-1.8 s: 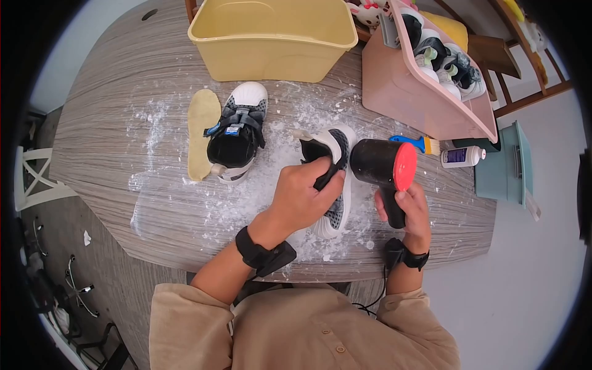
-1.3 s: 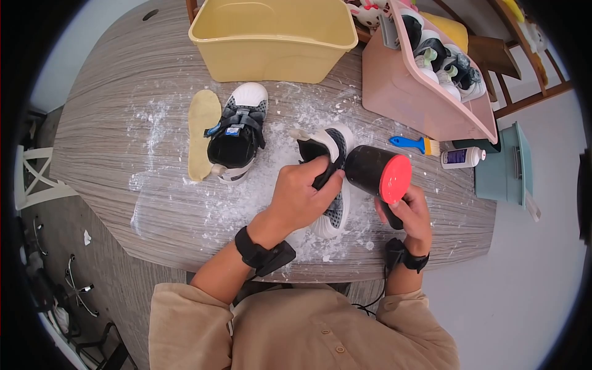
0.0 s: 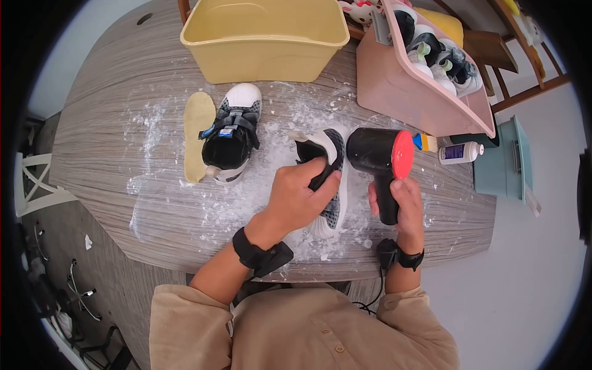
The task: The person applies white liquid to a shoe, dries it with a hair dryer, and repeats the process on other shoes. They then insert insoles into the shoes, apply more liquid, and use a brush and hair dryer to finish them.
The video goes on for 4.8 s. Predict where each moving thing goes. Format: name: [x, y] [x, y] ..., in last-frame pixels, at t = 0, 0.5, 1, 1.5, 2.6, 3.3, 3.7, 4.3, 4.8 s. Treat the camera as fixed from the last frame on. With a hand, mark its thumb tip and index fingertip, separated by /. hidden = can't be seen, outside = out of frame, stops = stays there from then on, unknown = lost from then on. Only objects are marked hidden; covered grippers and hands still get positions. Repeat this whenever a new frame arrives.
black and red hair dryer: [380, 157] [374, 162] [376, 161] [382, 152] [373, 154] [369, 158] [367, 164] [371, 159] [370, 178]
left hand: [337, 175]/[321, 182] [330, 170]/[323, 173] [333, 172]/[322, 177] [336, 173]/[321, 180] [329, 165]/[318, 172] [328, 160]/[319, 167] [328, 161]/[317, 168] [332, 166]/[319, 166] [329, 169]/[321, 166]
right hand: [395, 181]/[374, 179] [390, 184]/[373, 188] [393, 183]/[375, 184] [394, 175]/[375, 177] [386, 175]/[369, 178] [380, 180]/[367, 181] [383, 184]/[370, 187] [383, 181]/[371, 185] [389, 196]/[378, 199]

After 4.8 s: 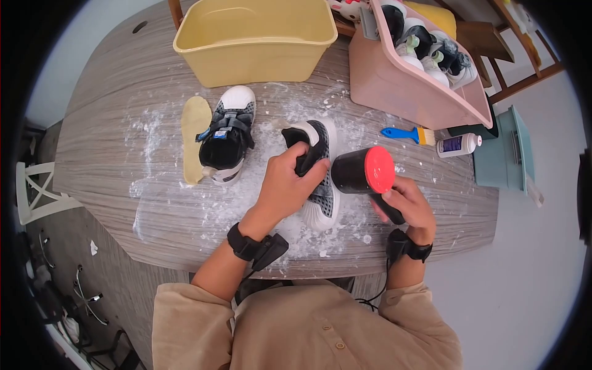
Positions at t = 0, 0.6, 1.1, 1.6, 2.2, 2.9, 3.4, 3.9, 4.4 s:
black and red hair dryer: [364, 173] [366, 174] [364, 163] [366, 184] [365, 175] [363, 160] [367, 173] [365, 163] [366, 170]
right hand: [383, 190]/[373, 193] [384, 192]/[374, 194] [379, 183]/[369, 183] [386, 198]/[376, 203] [385, 193]/[374, 196] [381, 178]/[370, 187] [388, 187]/[376, 194] [384, 178]/[376, 192] [387, 185]/[376, 196]

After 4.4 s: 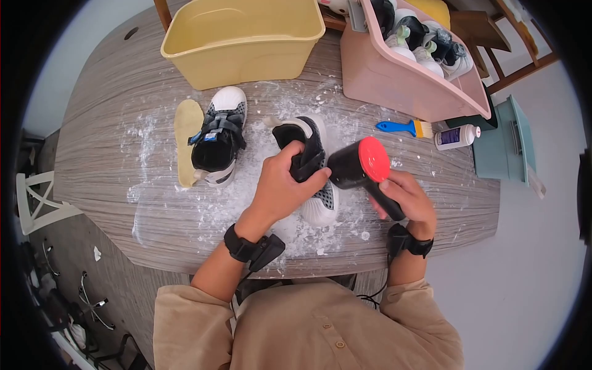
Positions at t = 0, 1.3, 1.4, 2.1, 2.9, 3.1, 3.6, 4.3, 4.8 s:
black and red hair dryer: [360, 166] [362, 174] [360, 171] [363, 175] [366, 184] [368, 187] [369, 187] [360, 167] [361, 165]
left hand: [322, 172]/[310, 160] [315, 163]/[305, 155] [314, 163]/[304, 155] [309, 156]/[300, 153] [310, 157]/[303, 154] [311, 158]/[304, 154] [310, 158]/[303, 154] [306, 158]/[301, 152] [307, 162]/[303, 154]
right hand: [381, 181]/[371, 192] [382, 191]/[372, 195] [381, 188]/[371, 194] [383, 192]/[372, 195] [386, 200]/[378, 203] [388, 201]/[379, 203] [390, 198]/[381, 204] [384, 183]/[375, 196] [382, 179]/[375, 194]

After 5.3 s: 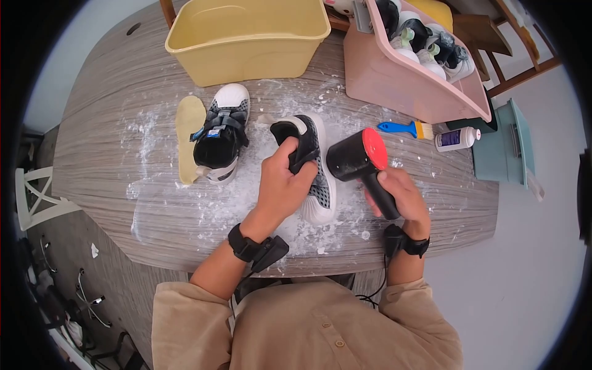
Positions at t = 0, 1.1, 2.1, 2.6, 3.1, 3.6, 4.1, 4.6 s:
black and white sneaker: [308, 166] [310, 164] [302, 161] [313, 168] [323, 188] [340, 203] [357, 171] [356, 157]
black and red hair dryer: [358, 158] [356, 155] [359, 188] [366, 146] [372, 137] [383, 131] [416, 138] [406, 157]
left hand: [313, 163]/[308, 156] [313, 162]/[307, 156] [305, 154]/[303, 149] [316, 166]/[314, 156] [331, 194]/[328, 187] [339, 206]/[345, 187] [291, 172]/[322, 152] [314, 193]/[322, 145]
right hand: [380, 172]/[371, 189] [377, 168]/[368, 188] [380, 203]/[368, 201] [384, 166]/[370, 178] [391, 156]/[370, 167] [373, 171]/[371, 158] [384, 182]/[391, 146] [375, 187]/[388, 152]

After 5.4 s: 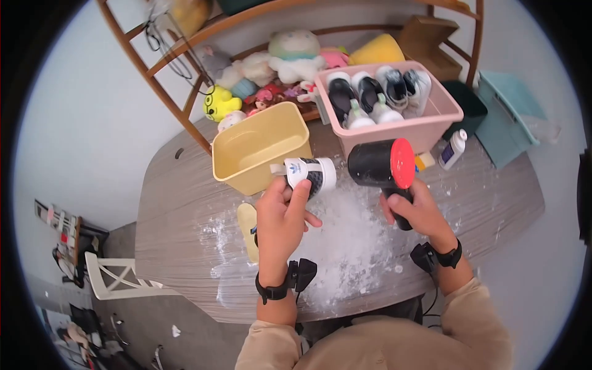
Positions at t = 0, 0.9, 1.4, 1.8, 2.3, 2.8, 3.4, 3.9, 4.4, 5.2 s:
black and white sneaker: [307, 178] [282, 182] [284, 182] [287, 182] [288, 182] [279, 181] [287, 184] [284, 193] [281, 190] [283, 188]
black and red hair dryer: [382, 166] [363, 199] [356, 209] [365, 195] [361, 179] [348, 202] [364, 183] [363, 167] [355, 173] [354, 171]
left hand: [305, 182]/[307, 190] [289, 189]/[288, 182] [290, 192]/[289, 187] [299, 195]/[292, 186] [300, 187]/[296, 185] [286, 187]/[284, 185] [301, 191]/[292, 183] [310, 194]/[300, 191] [302, 193]/[293, 189] [302, 189]/[296, 185]
right hand: [386, 200]/[379, 185] [366, 224]/[356, 189] [361, 223]/[351, 196] [364, 220]/[358, 192] [370, 205]/[368, 198] [363, 219]/[349, 195] [378, 200]/[373, 199] [381, 181]/[365, 185] [379, 182]/[369, 198] [377, 176]/[370, 201]

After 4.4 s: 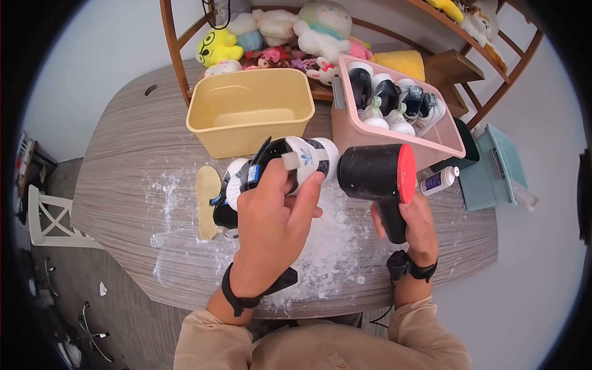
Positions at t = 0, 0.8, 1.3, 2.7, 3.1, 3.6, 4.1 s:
black and white sneaker: [290, 166] [291, 165] [295, 173] [285, 164] [283, 163] [278, 162] [289, 174]
black and red hair dryer: [376, 176] [375, 172] [378, 164] [377, 165] [360, 195] [368, 191] [389, 168]
left hand: [319, 179]/[305, 170] [317, 174]/[306, 167] [329, 185]/[316, 180] [325, 181]/[315, 171] [307, 168]/[299, 168] [311, 173]/[302, 167] [338, 195]/[327, 182]
right hand: [405, 196]/[379, 207] [402, 187]/[378, 210] [406, 182]/[379, 202] [404, 182]/[383, 208] [378, 219]/[368, 208] [380, 220]/[376, 199] [414, 186]/[388, 192]

